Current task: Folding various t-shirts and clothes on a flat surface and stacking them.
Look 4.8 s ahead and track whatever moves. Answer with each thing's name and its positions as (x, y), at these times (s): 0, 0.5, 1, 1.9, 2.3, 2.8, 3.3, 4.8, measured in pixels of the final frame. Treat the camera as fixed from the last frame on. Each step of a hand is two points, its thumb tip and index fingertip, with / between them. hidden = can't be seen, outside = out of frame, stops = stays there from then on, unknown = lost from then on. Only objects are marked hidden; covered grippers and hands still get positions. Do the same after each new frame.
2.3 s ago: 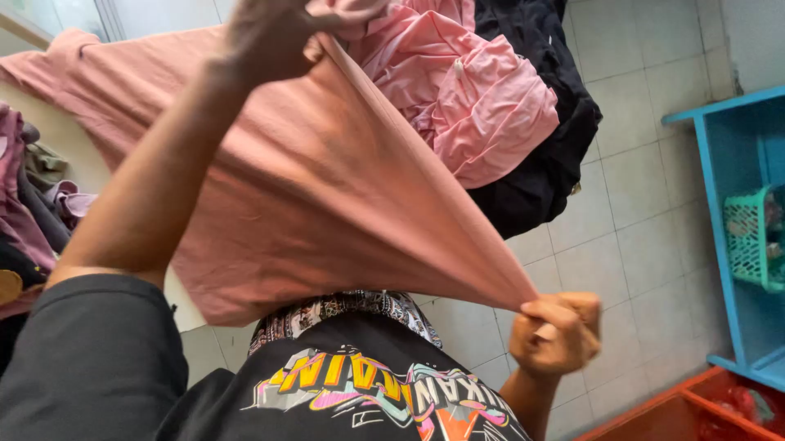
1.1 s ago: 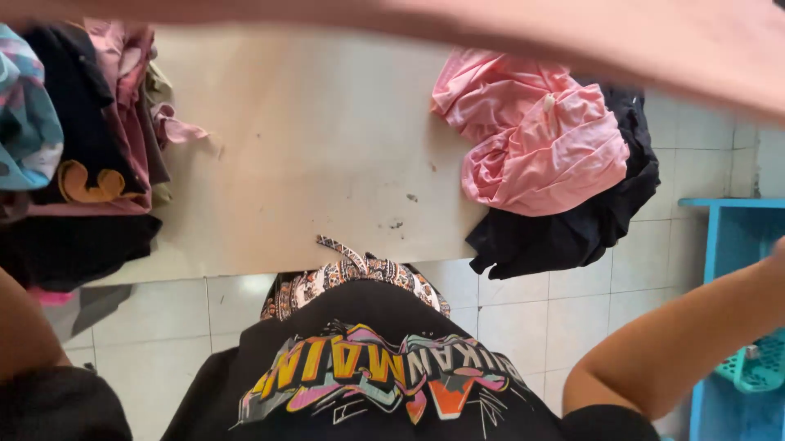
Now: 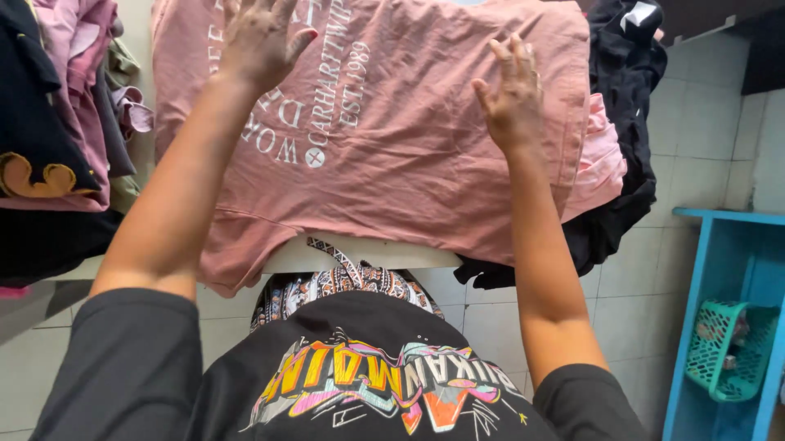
dusty pink printed t-shirt: (386, 116) (368, 95) (372, 97) (379, 105) (390, 95) (412, 52) (395, 47) (340, 60)
left hand: (310, 31)/outside (245, 71)/(203, 14) (262, 264)/(258, 230) (219, 253)/(220, 240) (188, 224)/(212, 223) (269, 1)/outside (261, 127)/(244, 74) unknown
right hand: (480, 82)/(497, 47) (482, 83)/(515, 42) (458, 243)/(478, 218) (470, 217)/(471, 209) (580, 255)/(557, 225) (587, 82)/(615, 35) (529, 145)/(530, 136) (346, 177)/(346, 157)

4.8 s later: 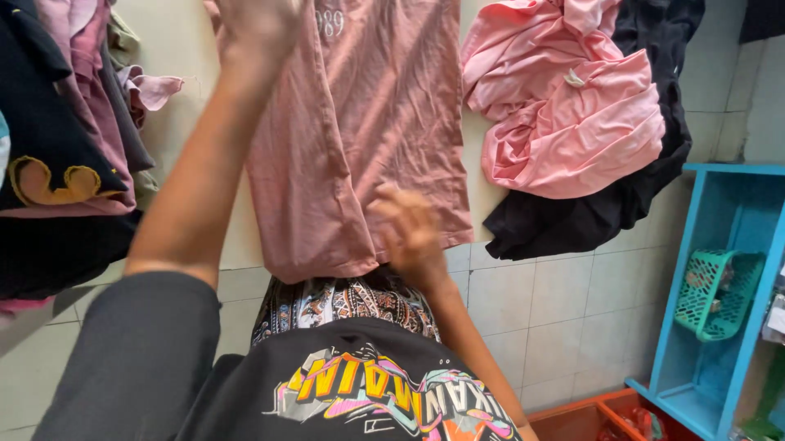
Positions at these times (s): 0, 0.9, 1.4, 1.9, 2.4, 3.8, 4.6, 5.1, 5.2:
dusty pink printed t-shirt: (356, 110) (335, 106) (301, 100) (295, 113) (250, 113) (223, 113) (262, 178) (269, 167) (270, 156)
right hand: (372, 234)/(371, 214) (461, 157)/(469, 129) outside unknown

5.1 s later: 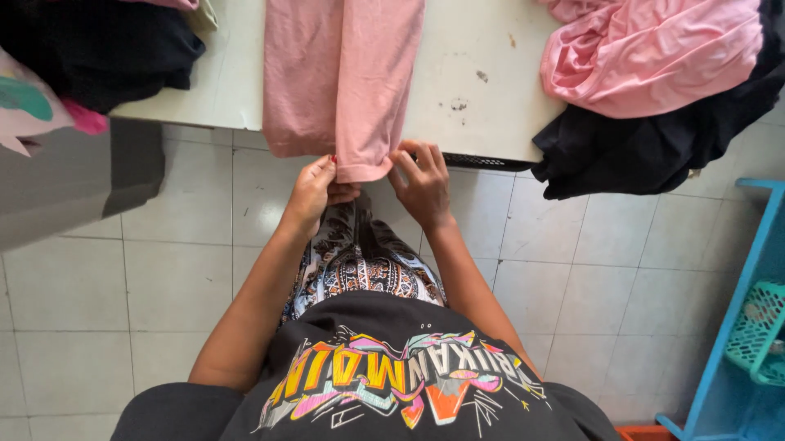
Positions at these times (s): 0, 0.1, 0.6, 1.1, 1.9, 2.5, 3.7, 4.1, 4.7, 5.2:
dusty pink printed t-shirt: (343, 61) (348, 47) (366, 58) (380, 63) outside (410, 18) (414, 45) (395, 43) (406, 35) outside
left hand: (335, 160)/(347, 166) (328, 159)/(334, 172) (305, 146)/(273, 129) (312, 178)/(300, 165) (381, 87)/(367, 18) (359, 160)/(362, 144) outside (350, 92)/(380, 83) (340, 141)/(335, 143) outside
right hand: (391, 160)/(392, 159) (395, 166)/(399, 170) (424, 185)/(429, 198) (431, 191)/(442, 188) (394, 83)/(421, 32) (429, 166)/(432, 141) (441, 137)/(454, 99) (467, 170)/(445, 144) (465, 181)/(460, 176) outside

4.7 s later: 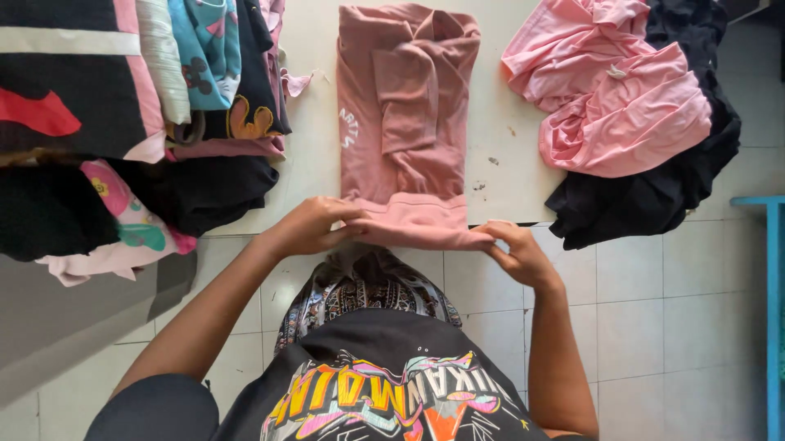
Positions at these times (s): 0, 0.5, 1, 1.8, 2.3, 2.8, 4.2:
dusty pink printed t-shirt: (405, 135) (415, 74) (413, 74) (522, 62) (440, 112) (418, 124) (421, 112)
left hand: (364, 225)/(361, 228) (396, 25)/outside (414, 94)/(404, 48) (482, 107)/(500, 81) (387, 137)/(358, 133) (372, 167)/(341, 173) (448, 167)/(436, 126)
right hand: (477, 238)/(472, 235) (456, 38)/(477, 0) (425, 92)/(437, 54) (498, 84)/(521, 38) (473, 130)/(486, 112) (472, 99)/(485, 98) (470, 27)/(485, 40)

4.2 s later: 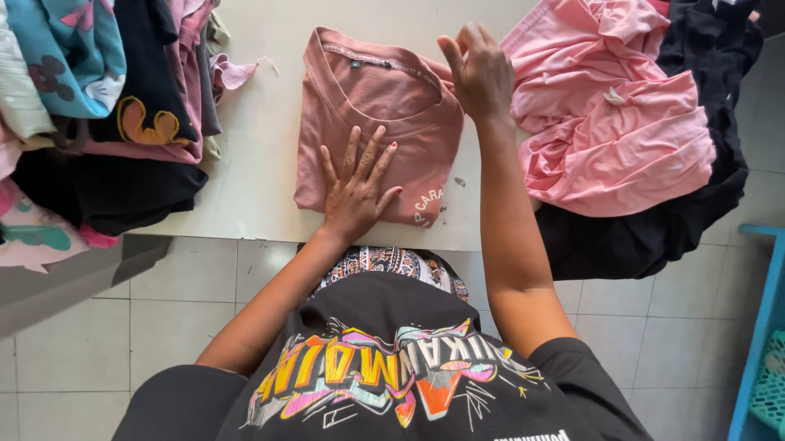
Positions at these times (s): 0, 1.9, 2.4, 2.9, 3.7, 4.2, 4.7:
dusty pink printed t-shirt: (378, 129) hidden (92, 64) stops
light pink garment: (607, 129) (607, 129) (607, 129) (608, 155) (516, 190) (530, 144) outside

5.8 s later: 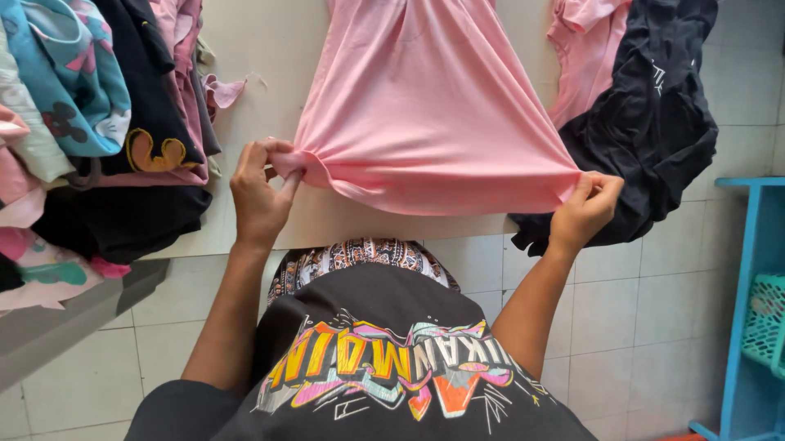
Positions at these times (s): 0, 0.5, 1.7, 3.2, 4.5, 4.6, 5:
light pink garment: (423, 116) (407, 123) (413, 133) (389, 181) (426, 197) (424, 202) (399, 202)
left hand: (301, 170)/(289, 150) (305, 178)/(269, 182) (387, 197)/(393, 196) (374, 124)/(365, 111) (435, 194)/(401, 160) (425, 178)/(415, 170) (345, 121)/(367, 137)
right hand: (587, 173)/(586, 184) (393, 159)/(400, 161) (498, 147)/(514, 144) (449, 186)/(444, 203) (520, 167)/(509, 178) (518, 168)/(506, 177) (486, 173)/(500, 169)

